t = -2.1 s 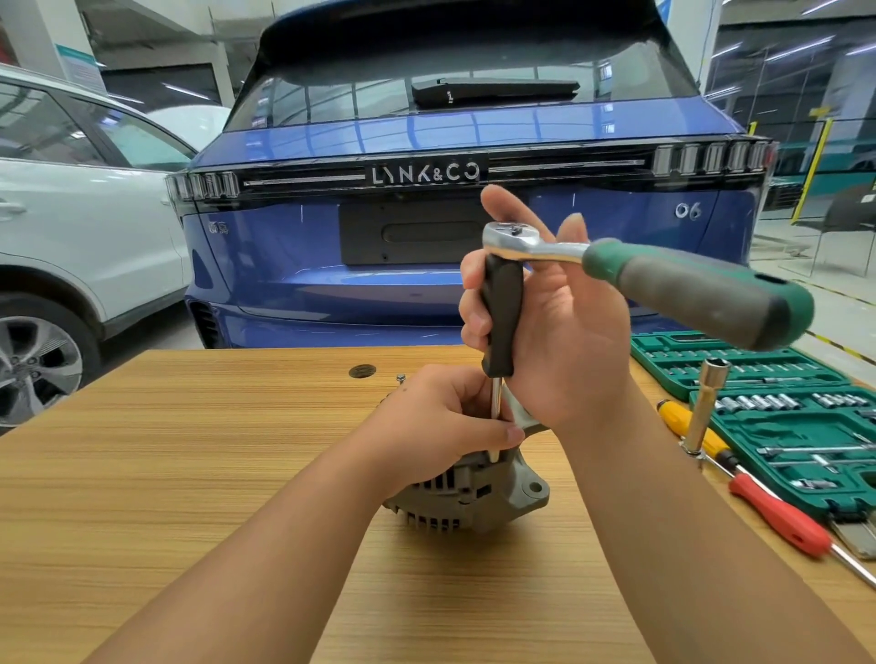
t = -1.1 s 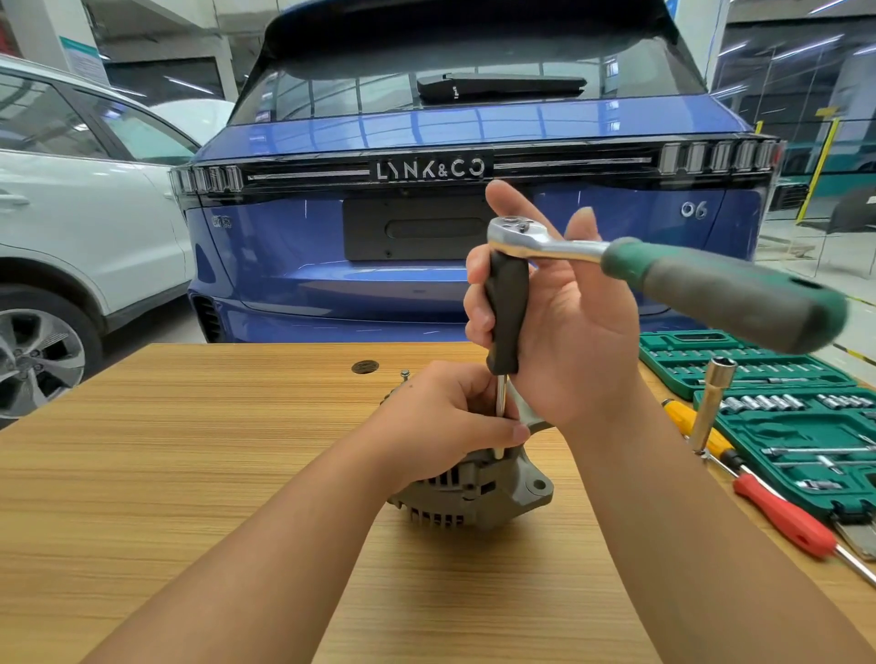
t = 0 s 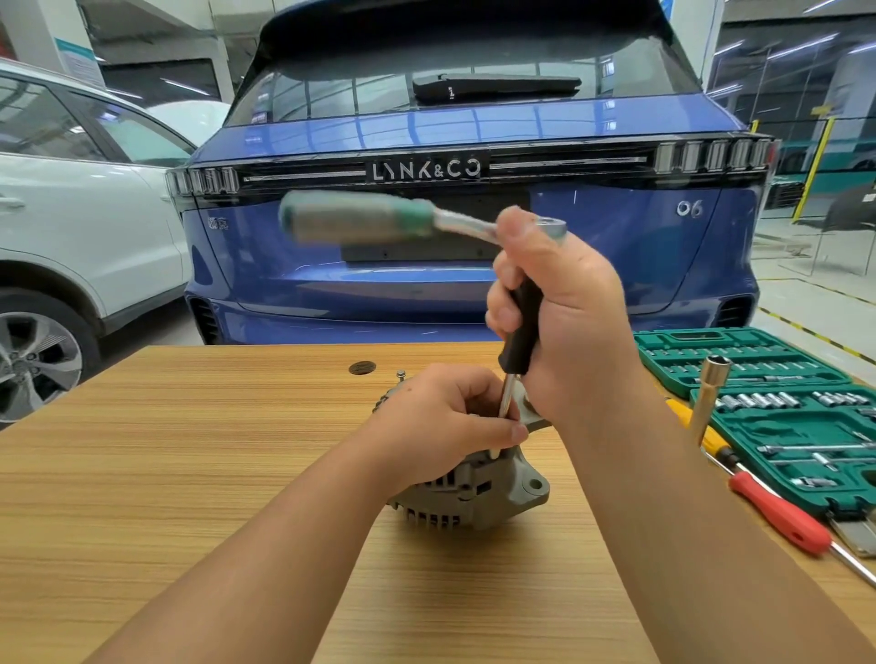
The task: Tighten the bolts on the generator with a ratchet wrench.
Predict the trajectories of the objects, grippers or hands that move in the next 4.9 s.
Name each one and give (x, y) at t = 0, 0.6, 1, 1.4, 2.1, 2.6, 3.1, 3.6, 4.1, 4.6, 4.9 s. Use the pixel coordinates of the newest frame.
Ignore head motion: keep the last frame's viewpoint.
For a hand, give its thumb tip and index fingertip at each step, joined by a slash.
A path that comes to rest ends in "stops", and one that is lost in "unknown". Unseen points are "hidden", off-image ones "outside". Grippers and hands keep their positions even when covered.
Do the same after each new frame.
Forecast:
ratchet wrench with green-grey handle and black extension: (458, 223) (592, 248) (502, 208) (599, 248) (606, 242) (640, 256) (584, 194) (567, 178) (581, 148) (596, 173) (612, 194)
grey metal generator (alternator): (463, 465) (463, 466) (464, 465) (461, 465) (449, 470) (445, 449) (447, 452) (441, 458) (437, 461) (438, 457) (426, 456)
left hand: (523, 429)/(520, 424) (518, 427)/(516, 424) (525, 428)/(525, 421) (522, 428)/(518, 424) (519, 431)/(507, 424) (394, 363)/(431, 388) (397, 376)/(421, 391) (413, 464)/(417, 406) (476, 489)/(429, 425) (480, 489)/(430, 428) (489, 489)/(431, 439)
right hand: (494, 222)/(485, 238) (520, 255)/(485, 191) (499, 230)/(501, 243) (475, 239)/(474, 210) (479, 220)/(459, 238) (556, 183)/(481, 245) (485, 146)/(443, 216) (453, 185)/(430, 237) (462, 170)/(451, 200) (476, 181)/(456, 216) (506, 184)/(480, 208)

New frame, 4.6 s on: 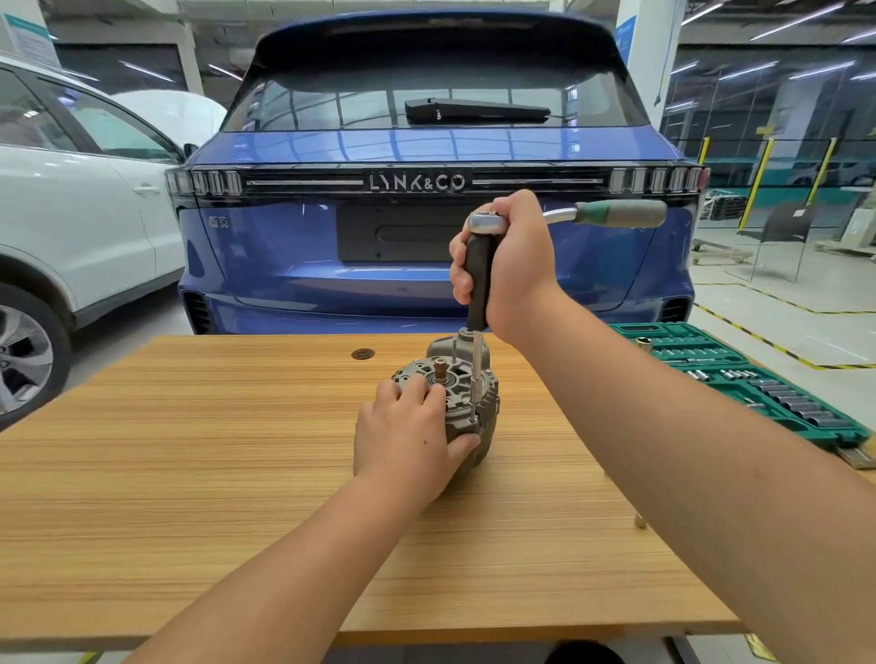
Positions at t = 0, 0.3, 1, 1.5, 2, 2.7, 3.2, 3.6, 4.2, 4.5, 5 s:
ratchet wrench with green-grey handle and black extension: (558, 215) (568, 227) (528, 239) (399, 231) (500, 223) (417, 225) (488, 219) (448, 226) (428, 216) (556, 215) (435, 223)
left hand: (478, 427)/(439, 389) (485, 427)/(440, 397) (502, 371)/(502, 390) (497, 370)/(503, 395) (495, 367)/(503, 388) (496, 370)/(505, 393) (498, 374)/(511, 388) (488, 372)/(502, 383) (495, 365)/(504, 388) stops
right hand: (484, 214)/(473, 238) (503, 217)/(486, 232) (491, 212)/(469, 203) (410, 218)/(452, 255) (494, 210)/(477, 206) (432, 224)/(423, 219) (472, 217)/(457, 215) (450, 229)/(440, 225) (439, 212)/(457, 236) (479, 203)/(486, 201) (424, 230)/(433, 227)

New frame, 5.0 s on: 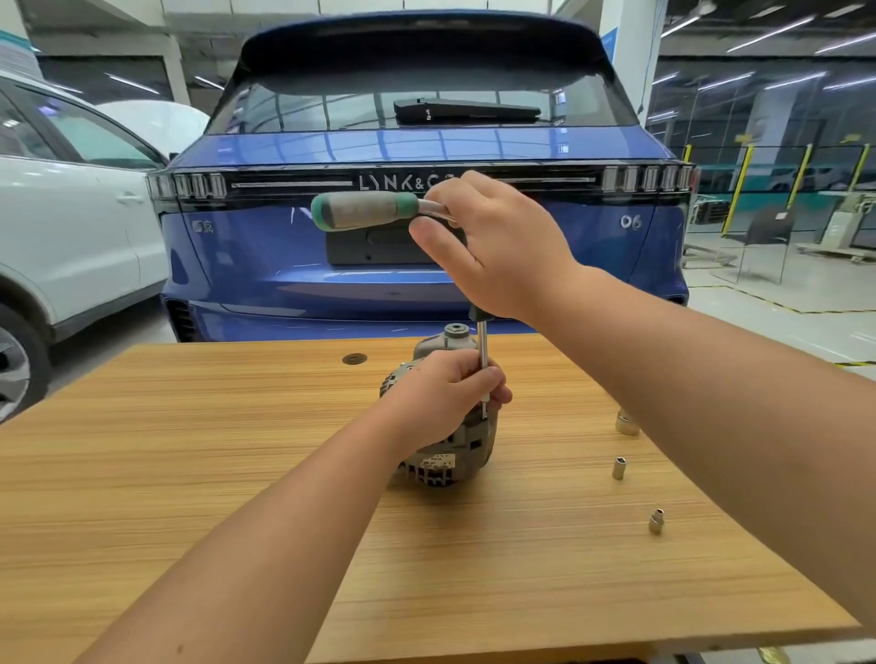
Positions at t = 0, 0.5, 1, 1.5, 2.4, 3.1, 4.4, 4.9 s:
ratchet wrench with green-grey handle and black extension: (430, 208) (474, 208) (439, 208) (444, 201) (426, 206) (467, 210) (476, 222) (439, 217)
right hand: (418, 214)/(427, 215) (454, 206)/(438, 213) (437, 222)/(450, 223) (451, 215)/(448, 227) (429, 210)/(435, 233) (479, 214)/(473, 218) (473, 210)/(452, 193) (425, 219)/(434, 205)

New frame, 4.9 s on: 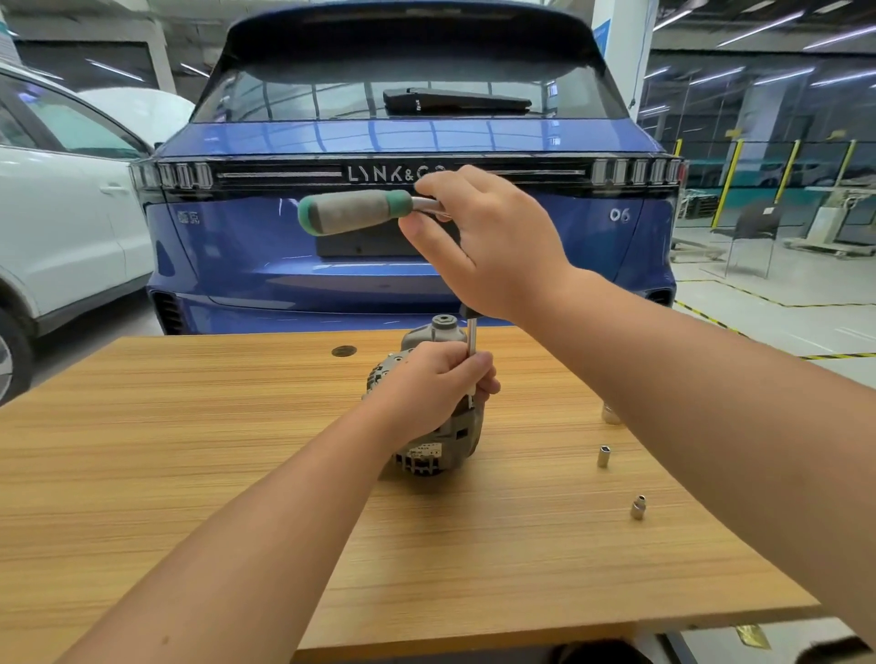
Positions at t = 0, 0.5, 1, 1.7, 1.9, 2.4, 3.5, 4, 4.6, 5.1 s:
ratchet wrench with green-grey handle and black extension: (423, 205) (435, 190) (431, 197) (427, 190) (473, 208) (428, 201) (427, 204) (401, 202) (537, 199) (412, 205)
right hand: (409, 207)/(418, 194) (445, 199)/(442, 215) (454, 205)/(445, 205) (440, 199)/(449, 223) (458, 186)/(441, 193) (430, 215)/(442, 214) (446, 208)/(440, 211) (405, 203)/(448, 242) (480, 179)/(468, 168) (414, 203)/(430, 226)

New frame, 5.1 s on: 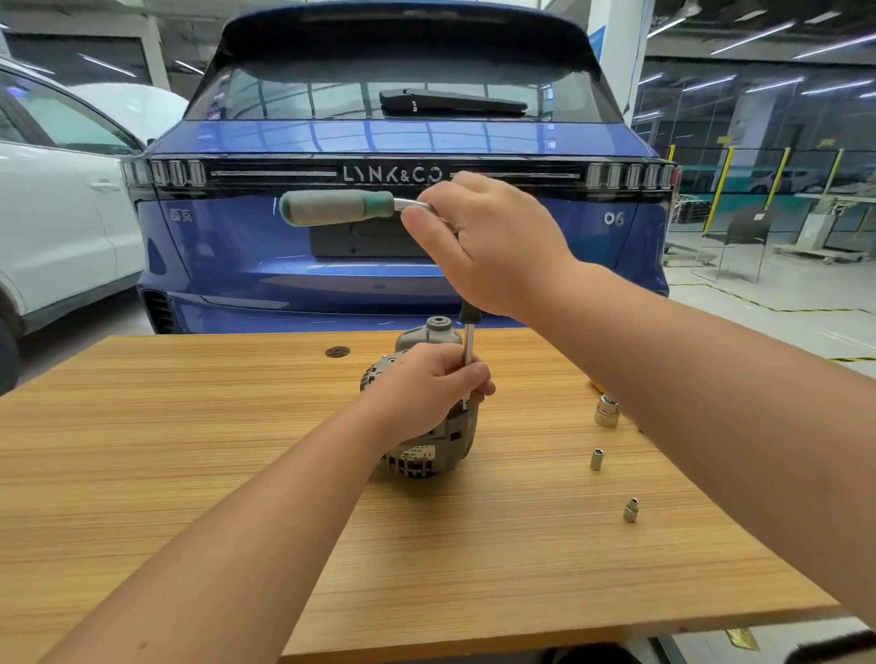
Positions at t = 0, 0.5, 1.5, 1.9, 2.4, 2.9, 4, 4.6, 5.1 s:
ratchet wrench with green-grey handle and black extension: (408, 205) (459, 192) (403, 201) (545, 208) (406, 213) (455, 198) (437, 198) (425, 206) (404, 206)
right hand: (410, 203)/(426, 227) (443, 198)/(427, 202) (424, 200)/(446, 229) (475, 188)/(478, 188) (402, 210)/(408, 221) (443, 203)/(431, 206) (437, 215)/(428, 224) (432, 213)/(440, 225) (402, 216)/(460, 245)

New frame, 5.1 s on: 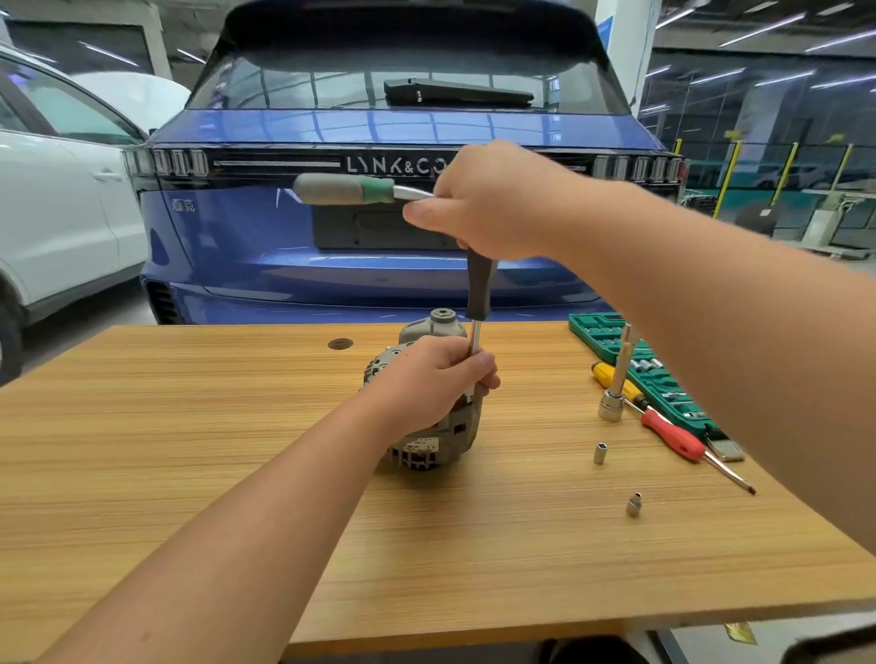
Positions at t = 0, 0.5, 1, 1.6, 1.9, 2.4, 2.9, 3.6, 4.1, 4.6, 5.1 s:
ratchet wrench with green-grey handle and black extension: (411, 194) (520, 205) (405, 197) (554, 197) (437, 194) (408, 196) (515, 204) (418, 194) (500, 209) (407, 205) (562, 209)
right hand: (408, 205)/(466, 235) (486, 178)/(472, 174) (416, 191)/(446, 232) (483, 176)/(479, 182) (444, 200)/(468, 225) (422, 195)/(460, 228) (482, 190)/(462, 178) (431, 196)/(464, 227) (470, 192)/(465, 200) (413, 206)/(438, 227) (483, 185)/(471, 190)

